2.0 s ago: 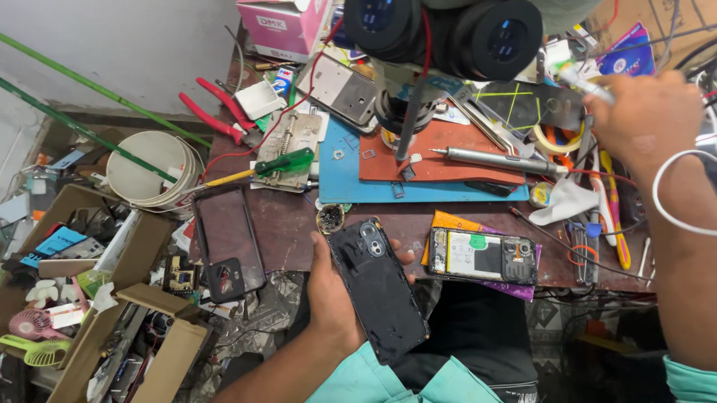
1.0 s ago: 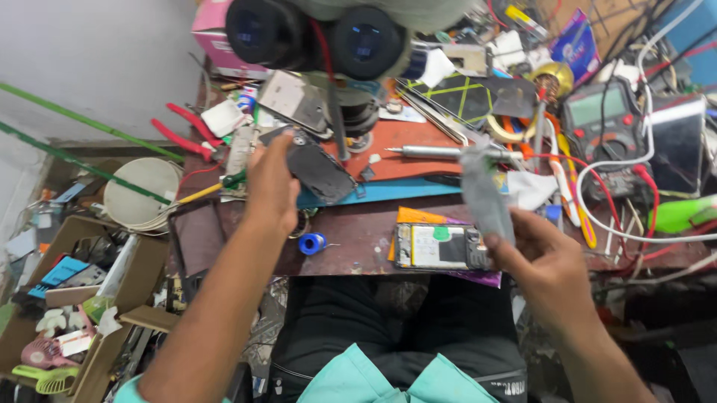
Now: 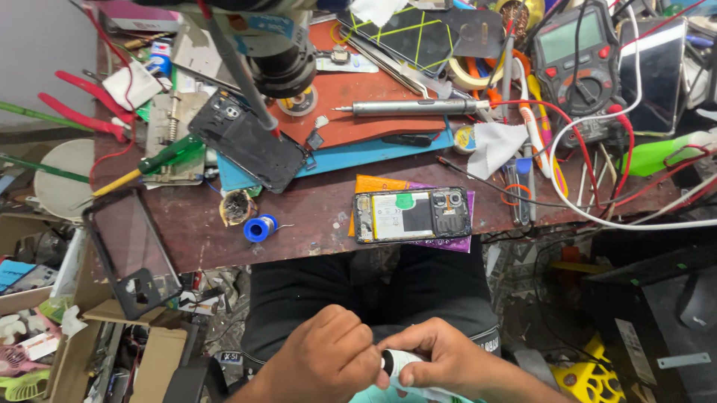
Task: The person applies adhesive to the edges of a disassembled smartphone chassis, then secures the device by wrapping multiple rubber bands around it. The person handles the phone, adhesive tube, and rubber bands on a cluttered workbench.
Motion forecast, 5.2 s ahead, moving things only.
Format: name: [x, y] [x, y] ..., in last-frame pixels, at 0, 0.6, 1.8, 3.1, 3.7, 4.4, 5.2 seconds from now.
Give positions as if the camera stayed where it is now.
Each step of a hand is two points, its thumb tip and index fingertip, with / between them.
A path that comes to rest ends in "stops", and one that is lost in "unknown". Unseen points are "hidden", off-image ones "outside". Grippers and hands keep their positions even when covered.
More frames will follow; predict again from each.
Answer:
white adhesive tube: [419, 377] [385, 337] [484, 290] [466, 281] [484, 280] [520, 273] [547, 263]
left hand: [389, 375]/[353, 364] [351, 313]/[329, 331] [372, 302]/[352, 336] [385, 315]/[359, 327] stops
right hand: [404, 377]/[376, 363] [393, 364]/[387, 325] [449, 285]/[453, 261] [441, 261]/[447, 251] [464, 254]/[468, 248] [503, 247]/[500, 235] [520, 229]/[524, 227]

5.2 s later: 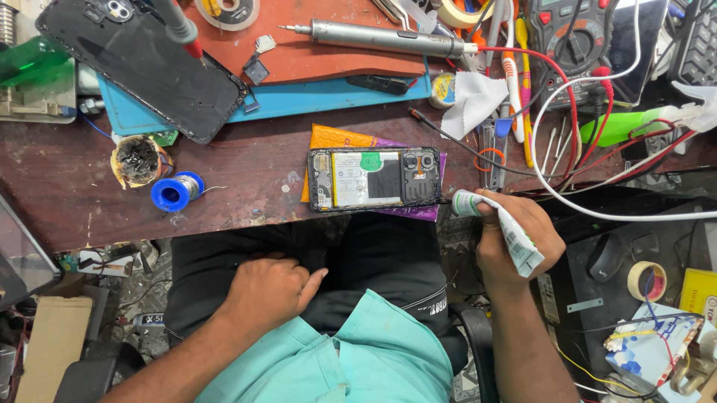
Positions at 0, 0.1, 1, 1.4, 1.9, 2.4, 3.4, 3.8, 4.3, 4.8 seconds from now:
white adhesive tube: [504, 229] [505, 226] [503, 200] [501, 186] [501, 174] [508, 171] [461, 163] [447, 160] [422, 158] [401, 155]
left hand: [324, 277]/[293, 288] [323, 278]/[293, 288] [325, 273]/[296, 284] [326, 273]/[298, 283] [327, 273]/[299, 283] [329, 274]/[300, 284] [332, 273]/[306, 283] [333, 273]/[307, 281] stops
right hand: [481, 192]/[486, 190] [483, 189]/[486, 187] [482, 169]/[488, 164] [485, 157]/[489, 151] [485, 147]/[488, 140] [480, 141]/[491, 138] [432, 137]/[438, 132] [416, 134]/[424, 129] [397, 132]/[403, 125] [378, 129]/[378, 119]

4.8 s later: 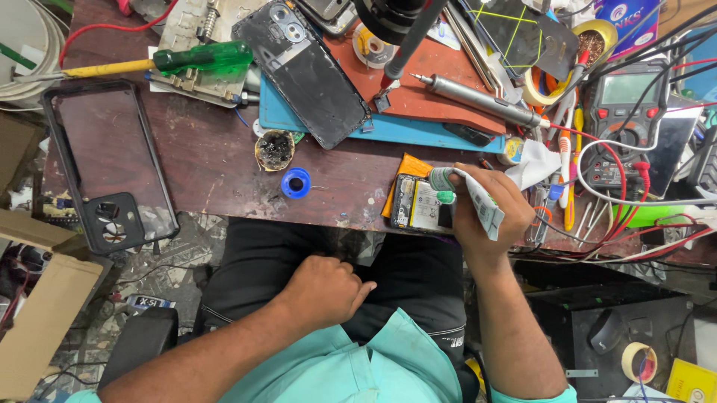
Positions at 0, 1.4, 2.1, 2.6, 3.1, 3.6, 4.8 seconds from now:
white adhesive tube: [473, 198] [449, 210] [447, 224] [489, 248] [467, 281] [465, 281] [486, 302]
small white tube cap: hidden hidden hidden [377, 280] [382, 329] [381, 330] [372, 301]
left hand: [374, 290]/[345, 292] [373, 289]/[343, 293] [375, 295]/[350, 286] [383, 293]/[383, 277] [395, 349]/[392, 325] [393, 351]/[394, 326] [387, 312]/[379, 309]
right hand: [457, 172]/[461, 165] [429, 184]/[435, 177] [426, 199]/[431, 193] [464, 235]/[462, 224] [457, 284]/[437, 269] [457, 282]/[437, 269] [440, 302]/[445, 280]

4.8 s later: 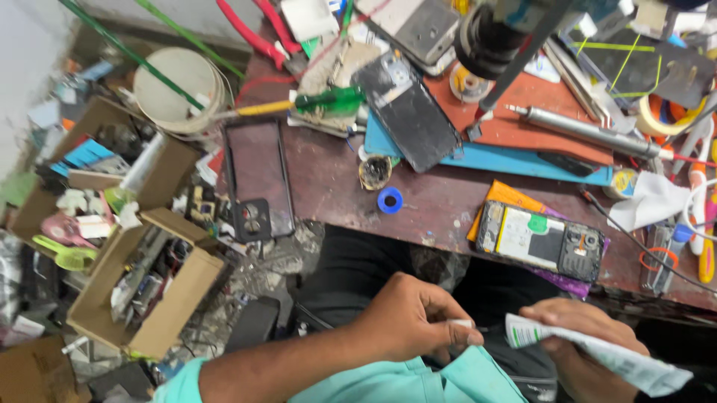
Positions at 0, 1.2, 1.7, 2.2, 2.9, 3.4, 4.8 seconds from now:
dark phone back cover: [410, 112] [410, 112] [410, 112] [410, 112] [410, 112] [410, 112] [414, 347]
white adhesive tube: [594, 349] [574, 361] [549, 350] [550, 346] [531, 357] [357, 193] [304, 177]
small white tube cap: [460, 326] [455, 313] [467, 321] [472, 307] [461, 317] hidden [305, 228]
left hand: [476, 338]/[467, 335] [461, 319]/[462, 307] [467, 334]/[468, 312] [467, 317]/[470, 292] [440, 319]/[459, 298] [321, 244]/[302, 237] [392, 303]/[437, 284]
right hand: [536, 341]/[543, 317] [520, 348]/[534, 326] [499, 332]/[507, 317] [496, 329]/[509, 311] [479, 337]/[495, 322] [467, 241]/[480, 207] outside

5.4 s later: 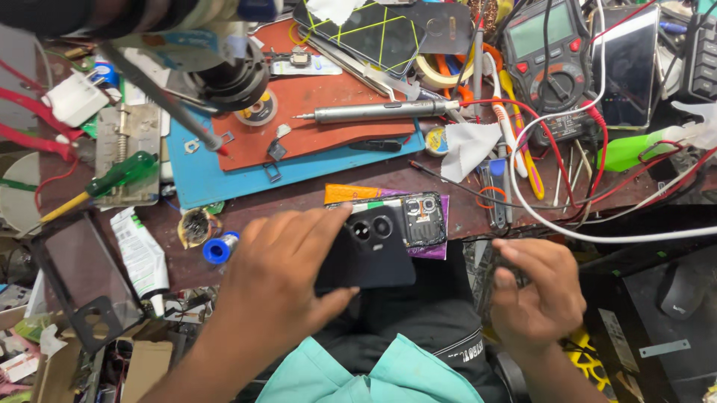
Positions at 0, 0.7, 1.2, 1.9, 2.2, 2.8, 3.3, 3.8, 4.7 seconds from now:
dark phone back cover: [342, 251] [389, 216] [396, 214] [391, 210] [392, 206] [392, 203] [393, 197] [403, 196] [397, 200]
smartphone chassis: [389, 221] [389, 221] [389, 221] [389, 221] [389, 221] [394, 217] [394, 211] [404, 204] [397, 208]
left hand: [349, 295]/[342, 207] [382, 260]/[398, 190] [388, 261]/[400, 192] [391, 263]/[385, 193] [394, 259]/[386, 191] [394, 251]/[390, 187] [391, 242]/[390, 181] [387, 210]/[396, 185] [402, 224]/[417, 197]
right hand: [500, 260]/[511, 247] [457, 229]/[461, 198] [434, 262]/[433, 189] [428, 249]/[424, 185] [431, 249]/[419, 189] [433, 250]/[419, 185] [429, 239]/[428, 179] [437, 233]/[448, 193] [442, 222]/[448, 201]

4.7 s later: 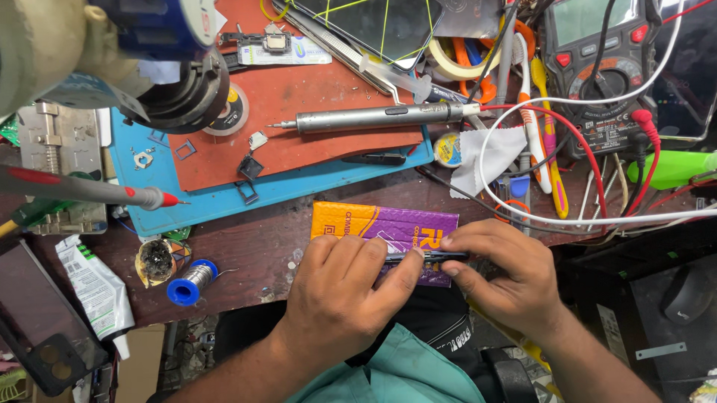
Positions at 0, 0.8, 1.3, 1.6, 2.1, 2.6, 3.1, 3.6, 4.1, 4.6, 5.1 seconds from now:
dark phone back cover: [390, 259] [393, 258] [391, 260] [394, 261] [392, 260] [393, 262] [390, 266] [385, 269] [386, 268] [383, 274] [389, 280]
smartphone chassis: [390, 257] [393, 256] [391, 258] [393, 258] [392, 258] [392, 258] [389, 262] [383, 265] [383, 264] [380, 269] [383, 273]
left hand: [396, 283]/[415, 252] [397, 282]/[411, 252] [397, 285]/[411, 255] [399, 289]/[417, 258] [411, 280]/[415, 261] [424, 278]/[418, 266] [440, 288]/[430, 261] [451, 283]/[445, 267] [452, 280]/[446, 262] [441, 288]/[436, 270] [433, 293]/[433, 280]
right hand: [443, 267]/[451, 244] [452, 263]/[451, 251] [449, 266]/[448, 252] [447, 264]/[440, 252] [474, 261]/[459, 250] [473, 260]/[460, 246] [471, 258]/[462, 249] [463, 271]/[460, 250] [467, 265]/[462, 249] [473, 271]/[461, 259] [479, 281]/[455, 272]

